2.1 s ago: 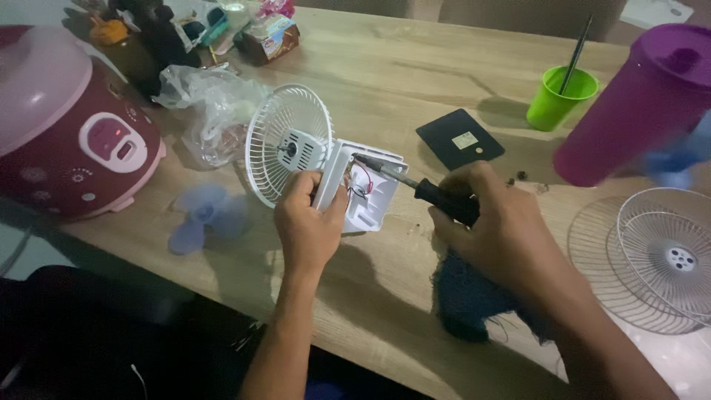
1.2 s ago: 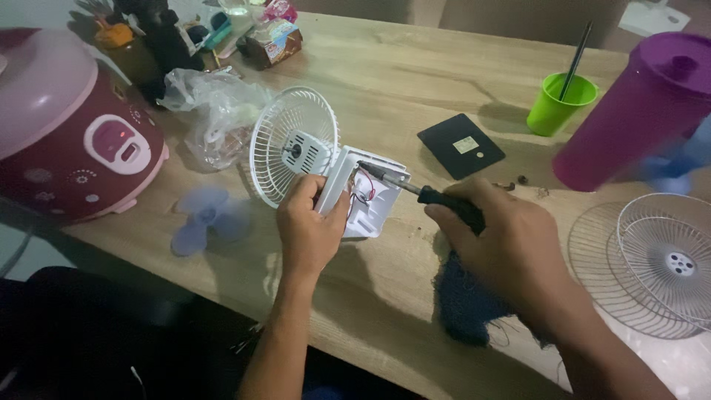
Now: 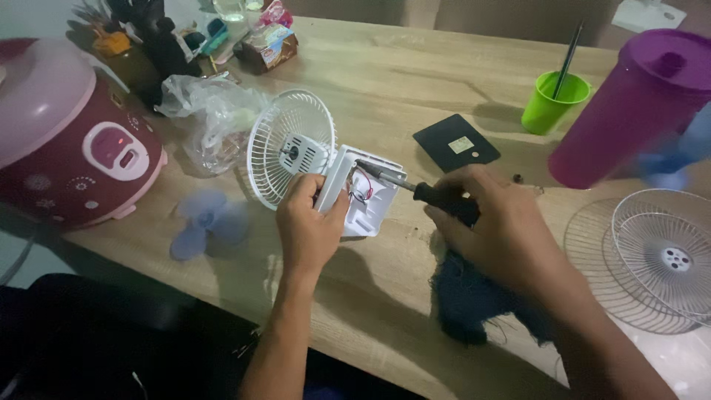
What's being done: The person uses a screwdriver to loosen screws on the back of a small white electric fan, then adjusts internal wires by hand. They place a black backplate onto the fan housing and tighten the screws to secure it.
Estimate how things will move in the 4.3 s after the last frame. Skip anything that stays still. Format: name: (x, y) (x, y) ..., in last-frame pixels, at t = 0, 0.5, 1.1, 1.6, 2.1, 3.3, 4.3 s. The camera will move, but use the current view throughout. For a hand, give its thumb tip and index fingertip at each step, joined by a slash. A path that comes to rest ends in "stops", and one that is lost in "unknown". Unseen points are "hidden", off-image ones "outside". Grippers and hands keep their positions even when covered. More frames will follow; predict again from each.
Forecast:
black-handled screwdriver: (419, 190) (426, 183) (434, 176) (434, 179) (436, 181) (431, 180) (427, 183)
left hand: (342, 189)/(330, 192) (350, 183)/(335, 185) (356, 176)/(346, 174) (357, 179)/(344, 177) (357, 181)/(346, 176) (356, 179)/(353, 167) (355, 178)/(357, 155)
right hand: (430, 215)/(441, 186) (434, 205)/(453, 182) (451, 199)/(458, 179) (444, 202)/(454, 177) (436, 201)/(452, 168) (442, 203)/(451, 182) (434, 205)/(441, 179)

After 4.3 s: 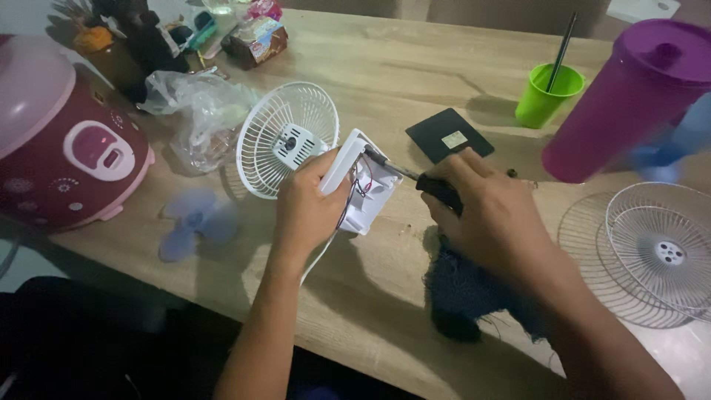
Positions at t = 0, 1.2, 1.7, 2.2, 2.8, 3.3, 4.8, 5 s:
black-handled screwdriver: (419, 179) (419, 178) (418, 181) (422, 180) (422, 184) (422, 186) (459, 178) (456, 187)
right hand: (427, 202)/(433, 175) (425, 197)/(433, 179) (426, 199)/(432, 182) (428, 196)/(440, 183) (423, 200)/(440, 185) (418, 201)/(436, 192) (453, 195)/(464, 187) (446, 197)/(466, 200)

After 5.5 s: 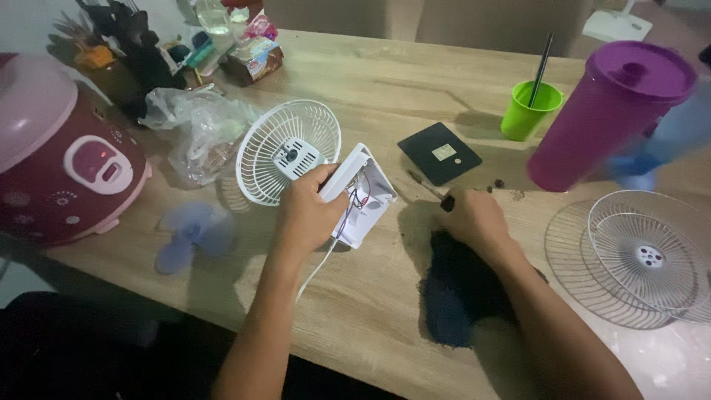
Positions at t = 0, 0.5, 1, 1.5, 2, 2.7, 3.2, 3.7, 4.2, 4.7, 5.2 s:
black-handled screwdriver: (442, 198) (413, 179) (371, 196) (368, 194) (367, 196) (359, 203) (355, 204) (354, 208) (363, 202) stops
left hand: (346, 193)/(345, 168) (348, 200)/(341, 188) (343, 201)/(340, 188) (341, 202)/(341, 190) (339, 204)/(339, 194) (345, 201)/(337, 189) (343, 207)/(340, 191) (345, 205)/(343, 192) (346, 204)/(341, 187) (347, 204)/(343, 195) (346, 208)/(343, 198)
right hand: (436, 210)/(445, 200) (394, 189)/(389, 188) (349, 204)/(350, 198) (349, 202)/(352, 188) (350, 201)/(354, 190) (350, 201)/(358, 187) (354, 202)/(354, 190) (356, 204)/(353, 192) (354, 198)/(358, 188) (356, 202)/(358, 187) (358, 202)/(358, 190)

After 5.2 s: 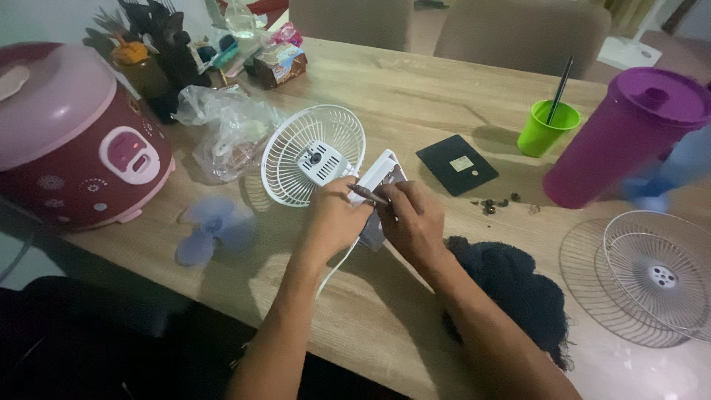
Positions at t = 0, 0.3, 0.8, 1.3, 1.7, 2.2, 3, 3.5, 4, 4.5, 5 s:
black-handled screwdriver: (383, 202) (379, 203) (382, 203) (393, 207) (427, 216) (425, 214) (423, 213) (425, 221) (430, 215) (432, 215) (434, 211)
left hand: (368, 206)/(366, 197) (373, 201)/(368, 192) (367, 205)/(366, 190) (369, 200)/(364, 191) (372, 191)/(364, 188) stops
right hand: (380, 201)/(382, 189) (380, 200)/(380, 188) (381, 203)/(380, 186) (384, 217)/(380, 185) (420, 227)/(420, 207) (419, 230)/(413, 203) (418, 229)/(413, 201) (413, 236)/(424, 212) (422, 230)/(435, 215) (423, 232)/(436, 209) (430, 232)/(441, 213)

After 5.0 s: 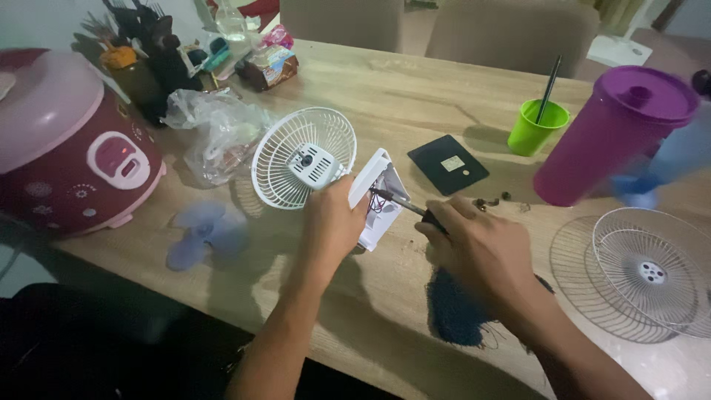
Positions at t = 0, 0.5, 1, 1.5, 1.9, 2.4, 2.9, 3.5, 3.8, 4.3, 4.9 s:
right hand: (422, 236)/(433, 217) (425, 233)/(436, 216) (428, 232)/(439, 209) (427, 231)/(439, 207) (429, 226)/(443, 209) (430, 226)/(440, 207) (430, 225)/(445, 206) (435, 226)/(446, 205) (430, 227)/(443, 205) (427, 228)/(440, 214) (425, 227)/(442, 212)

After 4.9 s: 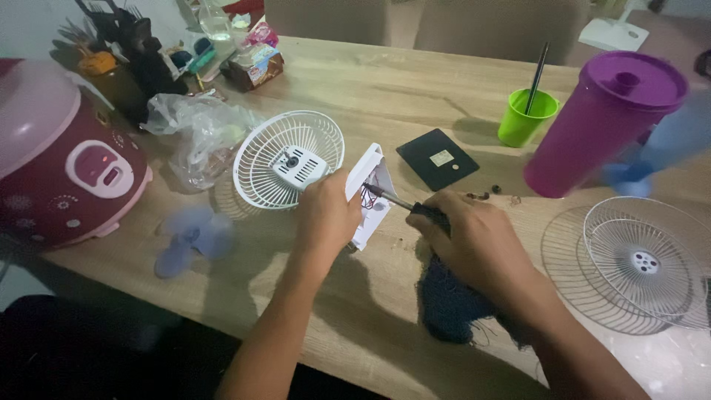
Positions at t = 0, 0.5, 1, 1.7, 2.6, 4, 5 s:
right hand: (412, 225)/(429, 209) (411, 221)/(428, 205) (413, 221)/(429, 207) (406, 229)/(427, 203) (410, 224)/(427, 217) (409, 235)/(421, 219) (405, 221)/(418, 228)

